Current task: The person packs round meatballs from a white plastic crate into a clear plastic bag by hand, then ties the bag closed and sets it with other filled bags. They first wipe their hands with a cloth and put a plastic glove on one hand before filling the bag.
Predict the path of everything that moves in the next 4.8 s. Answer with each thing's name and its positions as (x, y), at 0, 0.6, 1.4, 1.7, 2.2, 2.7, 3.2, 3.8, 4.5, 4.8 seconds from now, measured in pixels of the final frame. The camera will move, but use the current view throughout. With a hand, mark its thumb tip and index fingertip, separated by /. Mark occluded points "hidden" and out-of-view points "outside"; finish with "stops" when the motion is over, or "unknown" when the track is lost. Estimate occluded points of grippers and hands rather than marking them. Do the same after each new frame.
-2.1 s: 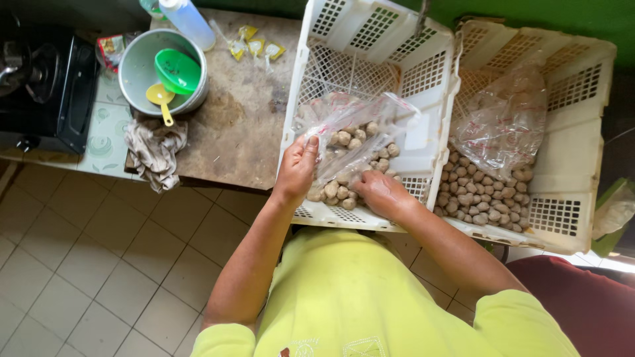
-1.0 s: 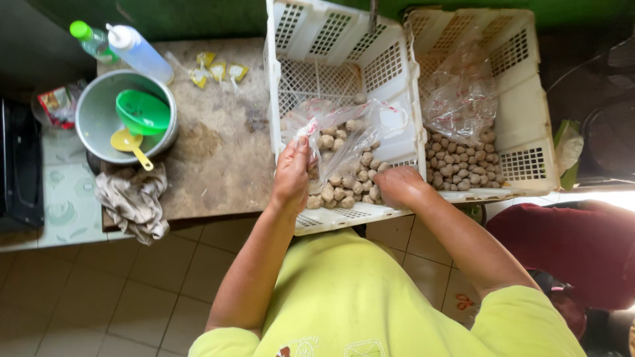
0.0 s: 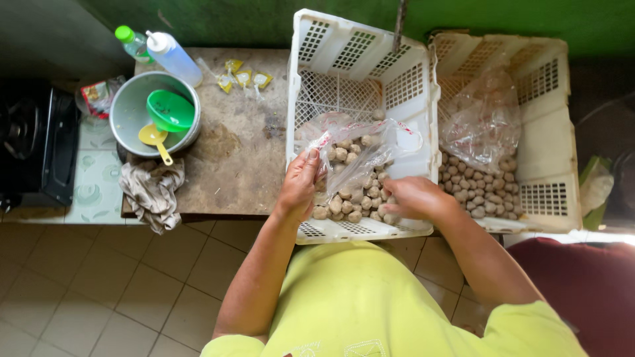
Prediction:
left hand: (315, 152)/(329, 150) (301, 150)/(308, 163) (324, 141)/(337, 137) (323, 143)/(337, 139) (321, 148)/(331, 155) (318, 149)/(331, 150) (316, 150)/(329, 155) (315, 149)/(325, 157) (315, 147)/(328, 152) (315, 148)/(329, 153)
right hand: (391, 207)/(388, 190) (367, 190)/(362, 181) (381, 205)/(376, 189) (370, 170)/(371, 147) (383, 183)/(385, 182) (366, 188)/(361, 162) (379, 188)/(363, 176) (384, 178)/(382, 168) (374, 200)/(366, 182) (362, 202)/(359, 194)

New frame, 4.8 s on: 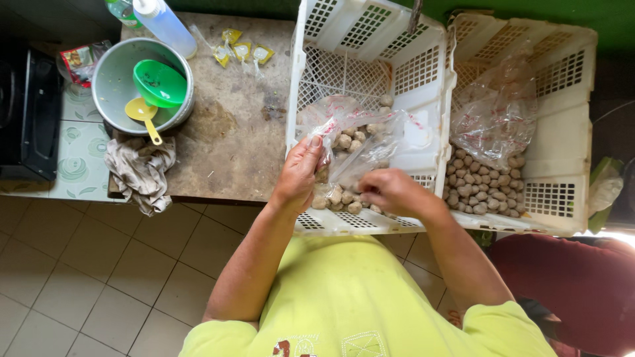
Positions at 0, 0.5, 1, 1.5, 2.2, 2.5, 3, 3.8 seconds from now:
clear plastic bag with red print: (353, 135) (353, 138) (355, 140) (351, 138) (350, 137) (352, 133) (376, 93) (353, 90)
left hand: (317, 138)/(331, 143) (314, 142)/(322, 151) (307, 140)/(316, 149) (300, 134)/(306, 148) (300, 140)/(308, 151) (313, 141)/(325, 146) (342, 32)/(360, 40) (297, 38)/(310, 43)
right hand: (362, 195)/(360, 187) (371, 209)/(368, 201) (370, 191)/(369, 179) (379, 210)/(376, 205) (366, 210)/(360, 202) (361, 176)/(358, 160) (386, 145)/(379, 134) (374, 153)/(373, 152)

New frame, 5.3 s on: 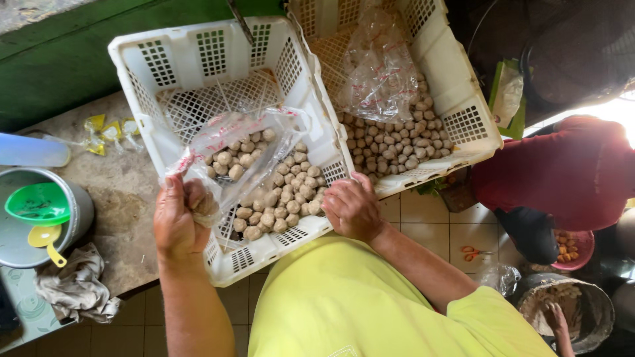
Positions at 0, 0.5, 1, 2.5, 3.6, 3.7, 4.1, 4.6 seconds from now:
crumpled grey-white cloth: (77, 288) (77, 288) (77, 288) (196, 258) (191, 274) (183, 284) (149, 300) (108, 270)
left hand: (168, 179)/(190, 162) (185, 178)/(197, 195) (218, 173)/(223, 159) (199, 290)/(153, 282) (180, 271)/(187, 253) (172, 272)/(189, 263) (158, 293)/(168, 270) (122, 266)/(87, 263)
right hand: (323, 204)/(327, 201) (320, 204)/(312, 198) (301, 166)/(307, 133) (203, 278)/(179, 267) (211, 306)/(209, 295) (217, 307)/(209, 296) (181, 324)/(178, 308) (287, 249)/(277, 241)

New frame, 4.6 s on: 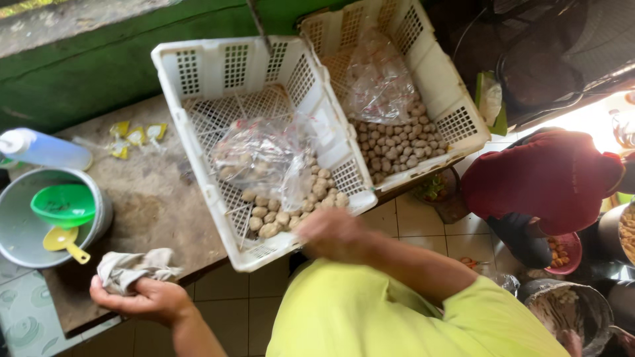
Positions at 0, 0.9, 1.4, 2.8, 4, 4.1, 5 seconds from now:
crumpled grey-white cloth: (134, 269) (147, 245) stops
clear plastic glove: hidden hidden (486, 103) (411, 130) (322, 168) (322, 167) (358, 171)
right hand: (313, 236)/(304, 228) (481, 109)/(494, 108) (497, 104)/(496, 104) (437, 122)/(436, 100) (341, 127)/(334, 134) (345, 123)/(343, 127) (367, 187)/(367, 127)

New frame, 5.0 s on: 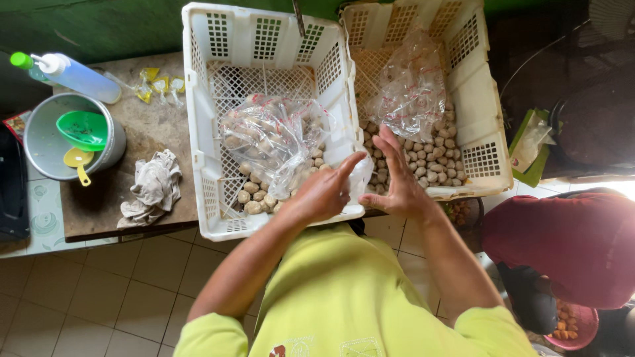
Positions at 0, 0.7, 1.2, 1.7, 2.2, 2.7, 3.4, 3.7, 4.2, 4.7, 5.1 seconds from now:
clear plastic glove: (359, 178) (344, 127) (329, 115) (327, 132) (335, 128) (340, 124) (341, 126) (341, 119) (350, 139) (354, 133) (370, 127)
left hand: (345, 195)/(361, 151) (340, 91)/(341, 85) (343, 137)/(341, 124) (314, 139)/(306, 133) (330, 140)/(333, 136) (350, 157)/(352, 147) (359, 167)/(359, 159) (358, 161)/(351, 148) (363, 171)/(364, 163) (375, 188)/(377, 173) (386, 188)/(385, 171)
right hand: (360, 198)/(377, 137) (377, 131)/(377, 92) (351, 124)/(348, 121) (350, 136)/(354, 133) (350, 156)/(354, 150) (363, 163)/(359, 163) (332, 165)/(321, 150) (364, 145)/(353, 119) (367, 136)/(353, 134) (400, 132)/(356, 116) (416, 123)/(373, 96)

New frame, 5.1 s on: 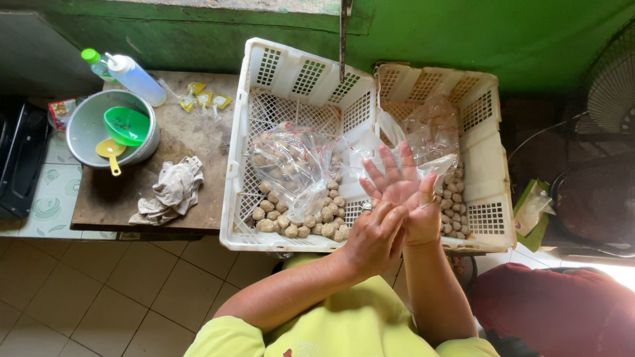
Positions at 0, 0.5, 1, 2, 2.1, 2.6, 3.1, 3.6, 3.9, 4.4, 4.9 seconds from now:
clear plastic glove: (397, 171) (390, 170) (397, 162) (375, 166) (393, 159) (381, 178) (395, 181) (411, 164) (411, 167) (400, 160) (378, 169)
left hand: (404, 228)/(406, 212) (399, 234)/(400, 219) (396, 222)/(395, 214) (376, 218)/(380, 208) (378, 218)/(379, 206) (380, 222)/(382, 216) (394, 241)/(395, 227) (379, 188)/(380, 177) (375, 204)/(381, 196) (378, 213)/(377, 210) (372, 204)/(377, 198)
right hand: (439, 174)/(402, 144) (430, 169)/(390, 142) (423, 158)/(399, 129) (347, 183)/(362, 153) (363, 187)/(381, 157) (413, 166)/(368, 154) (437, 171)/(385, 145) (448, 159)/(429, 131) (467, 163)/(418, 126) (436, 147)/(405, 123) (375, 169)/(374, 141)

